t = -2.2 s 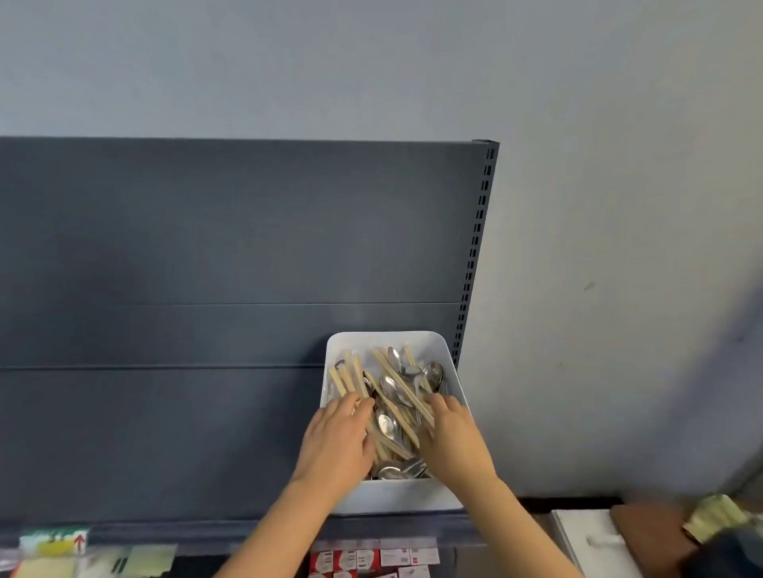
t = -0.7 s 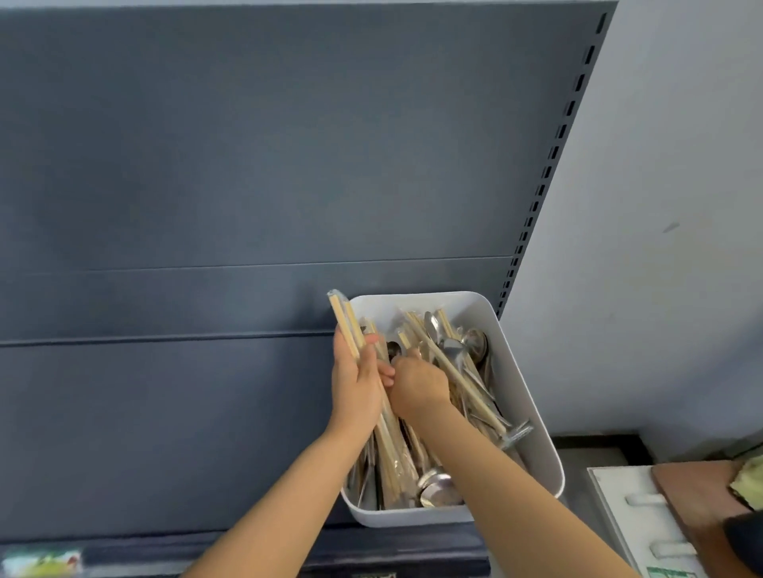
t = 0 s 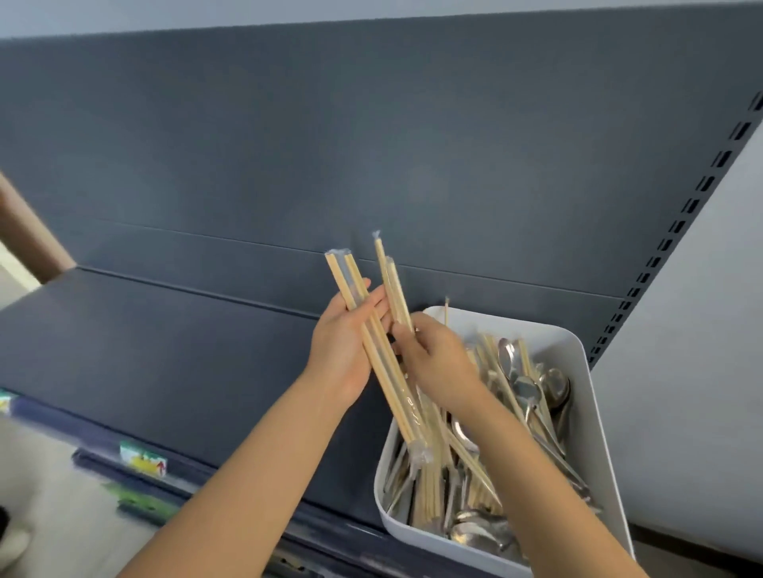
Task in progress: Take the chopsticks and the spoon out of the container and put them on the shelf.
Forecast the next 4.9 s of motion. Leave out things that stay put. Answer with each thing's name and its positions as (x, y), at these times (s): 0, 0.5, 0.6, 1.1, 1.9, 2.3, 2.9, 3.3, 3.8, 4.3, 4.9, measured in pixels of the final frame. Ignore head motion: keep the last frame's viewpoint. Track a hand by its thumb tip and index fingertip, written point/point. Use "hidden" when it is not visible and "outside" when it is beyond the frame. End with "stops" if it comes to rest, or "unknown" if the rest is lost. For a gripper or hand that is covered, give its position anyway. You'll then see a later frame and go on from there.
bunch of wrapped wooden chopsticks: (389, 352) (253, 376) (243, 379) (227, 368) stops
bunch of steel spoons: hidden hidden hidden hidden hidden (478, 432) (464, 400) (455, 374) (393, 363) (181, 401) outside
left hand: (375, 301)/(374, 282) (252, 330)/(259, 326) (229, 349)/(238, 349) (215, 359)/(223, 319) (417, 375)/(433, 348) (486, 441)/(493, 371) (454, 389)/(452, 391) (438, 361)/(442, 364) (379, 382)/(378, 360) (171, 407)/(183, 384) outside
right hand: (398, 321)/(392, 339) (228, 366)/(231, 355) (213, 365)/(237, 354) (234, 367)/(265, 353) (457, 397)/(472, 383) (499, 457)/(505, 402) (484, 443)/(503, 398) (478, 409)/(517, 342) (408, 360)/(401, 365) (190, 381)/(184, 394) outside

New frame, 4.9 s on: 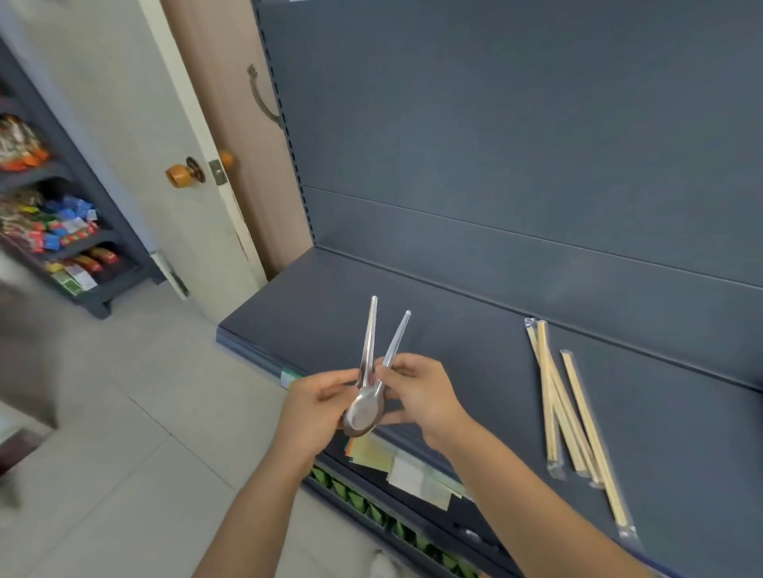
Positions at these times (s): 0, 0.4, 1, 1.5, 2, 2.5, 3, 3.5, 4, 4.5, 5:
bunch of steel spoons: (372, 384) (345, 321) (343, 314) stops
bunch of wrapped wooden chopsticks: hidden hidden hidden hidden hidden outside outside outside outside outside (554, 400)
left hand: (361, 390)/(370, 374) (335, 328)/(333, 313) (319, 300)/(328, 284) (379, 343)/(450, 301) outside outside outside outside outside outside (559, 379)/(557, 373)
right hand: (379, 369)/(371, 374) (352, 314)/(353, 312) (348, 319)/(373, 307) (450, 427)/(522, 408) outside outside outside outside outside outside (568, 383)/(576, 358)

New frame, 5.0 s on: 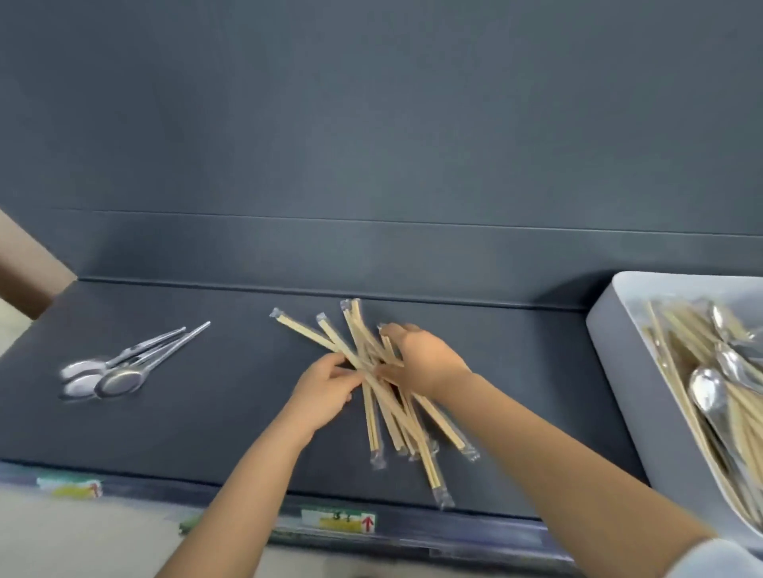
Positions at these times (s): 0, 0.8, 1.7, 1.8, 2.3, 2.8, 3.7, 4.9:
bunch of steel spoons: hidden hidden (717, 413) (719, 407) (715, 383) (725, 407) outside (125, 486)
left hand: (365, 367)/(365, 360) (648, 356)/(633, 309) (726, 392)/(701, 394) (749, 418)/(707, 416) (722, 386)/(703, 383) (735, 411)/(701, 393) outside/(732, 352) (115, 472)/(109, 473)
right hand: (376, 367)/(384, 335) (653, 348)/(661, 310) (762, 366)/(762, 360) outside/(761, 357) outside outside/(759, 374) outside (115, 487)/(119, 511)

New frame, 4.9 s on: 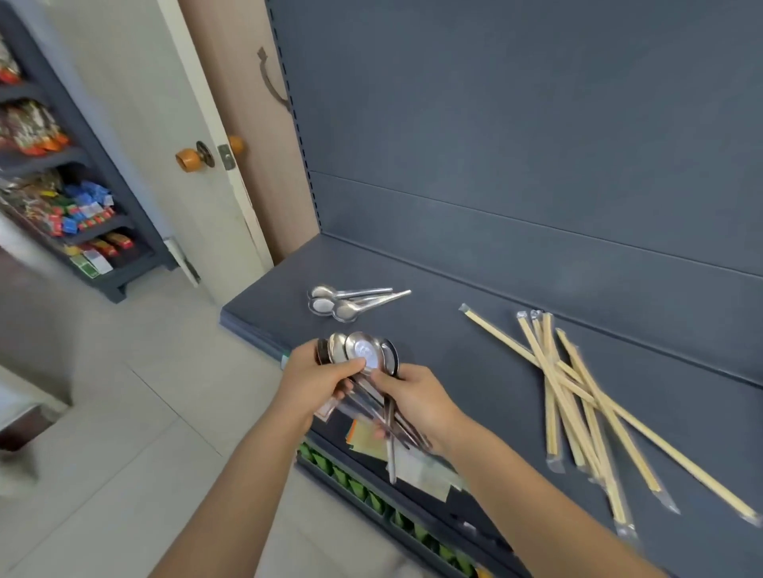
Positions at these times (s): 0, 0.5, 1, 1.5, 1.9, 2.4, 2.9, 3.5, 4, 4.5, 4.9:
bunch of steel spoons: (370, 375) (376, 292) (361, 293) stops
left hand: (359, 365)/(351, 365) (363, 273)/(360, 270) (361, 282)/(374, 267) (377, 271)/(374, 270) (379, 263)/(393, 258) (399, 267)/(412, 257) (587, 374)/(606, 348) outside outside outside outside
right hand: (368, 372)/(369, 389) (371, 295)/(382, 297) (366, 285)/(367, 299) (358, 298)/(375, 295) (391, 308)/(402, 302) (399, 301)/(412, 305) (593, 428)/(638, 419) outside outside outside outside

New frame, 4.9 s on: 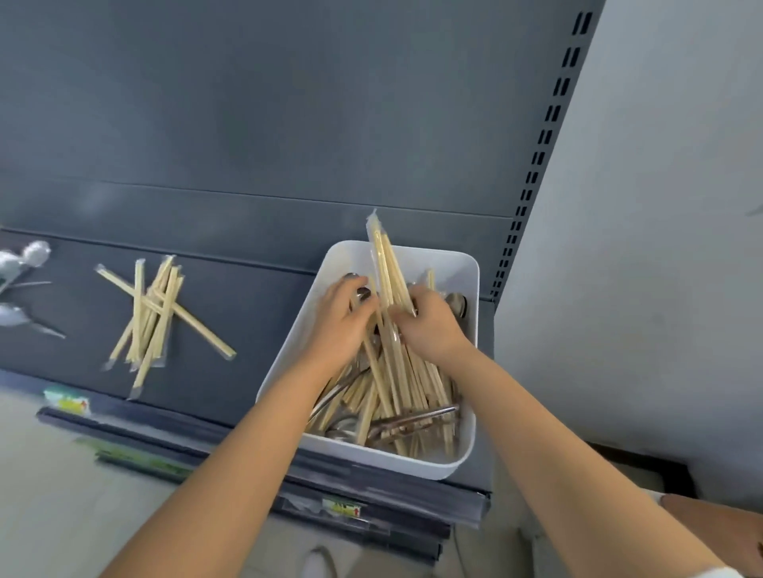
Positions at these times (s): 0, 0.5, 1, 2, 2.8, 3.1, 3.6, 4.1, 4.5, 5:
bunch of wrapped wooden chopsticks: (396, 316) (247, 301) (58, 352) (159, 296) stops
bunch of steel spoons: hidden hidden hidden hidden hidden (366, 353) (374, 346) (342, 313) (351, 310) (106, 298)
left hand: (377, 294)/(372, 281) (214, 272)/(225, 274) (44, 342)/(61, 334) (132, 259)/(147, 244) (350, 335)/(356, 328) (378, 353)/(378, 316) (374, 322)/(371, 323) (354, 280)/(358, 293) (345, 296)/(355, 282) (110, 286)/(119, 271)
right hand: (391, 308)/(388, 309) (231, 294)/(253, 301) (7, 368)/(15, 355) (155, 290)/(172, 275) (364, 352)/(384, 342) (406, 326)/(416, 327) (413, 335)/(418, 327) (417, 353)/(414, 350) (407, 309)/(395, 317) (119, 306)/(117, 321)

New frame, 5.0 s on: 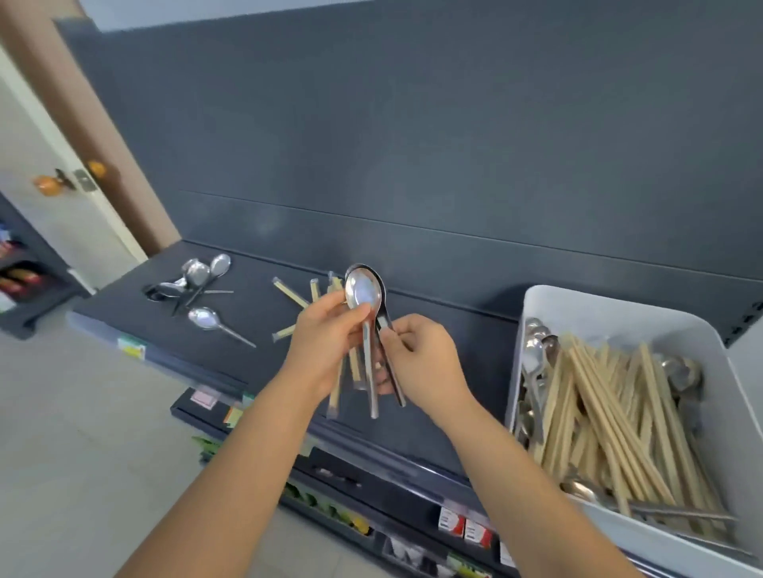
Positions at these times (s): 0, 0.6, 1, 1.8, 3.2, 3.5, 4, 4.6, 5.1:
bunch of steel spoons: (370, 322) (155, 322) (187, 283) (196, 275) hidden hidden hidden (252, 281) (252, 281)
bunch of wrapped wooden chopsticks: hidden hidden hidden hidden (583, 413) (598, 397) (627, 405) (645, 368) (481, 357)
left hand: (368, 310)/(372, 297) (151, 319)/(152, 311) (180, 283)/(175, 278) (188, 267)/(204, 249) (567, 413)/(560, 383) (573, 391)/(572, 391) (616, 364)/(595, 350) (662, 338)/(648, 325) (484, 315)/(493, 308)
right hand: (385, 332)/(382, 346) (188, 320)/(190, 330) (211, 289)/(207, 294) (207, 286)/(219, 277) (582, 446)/(616, 417) (596, 419)/(613, 419) (644, 397)/(650, 398) (647, 335)/(628, 323) (485, 327)/(480, 304)

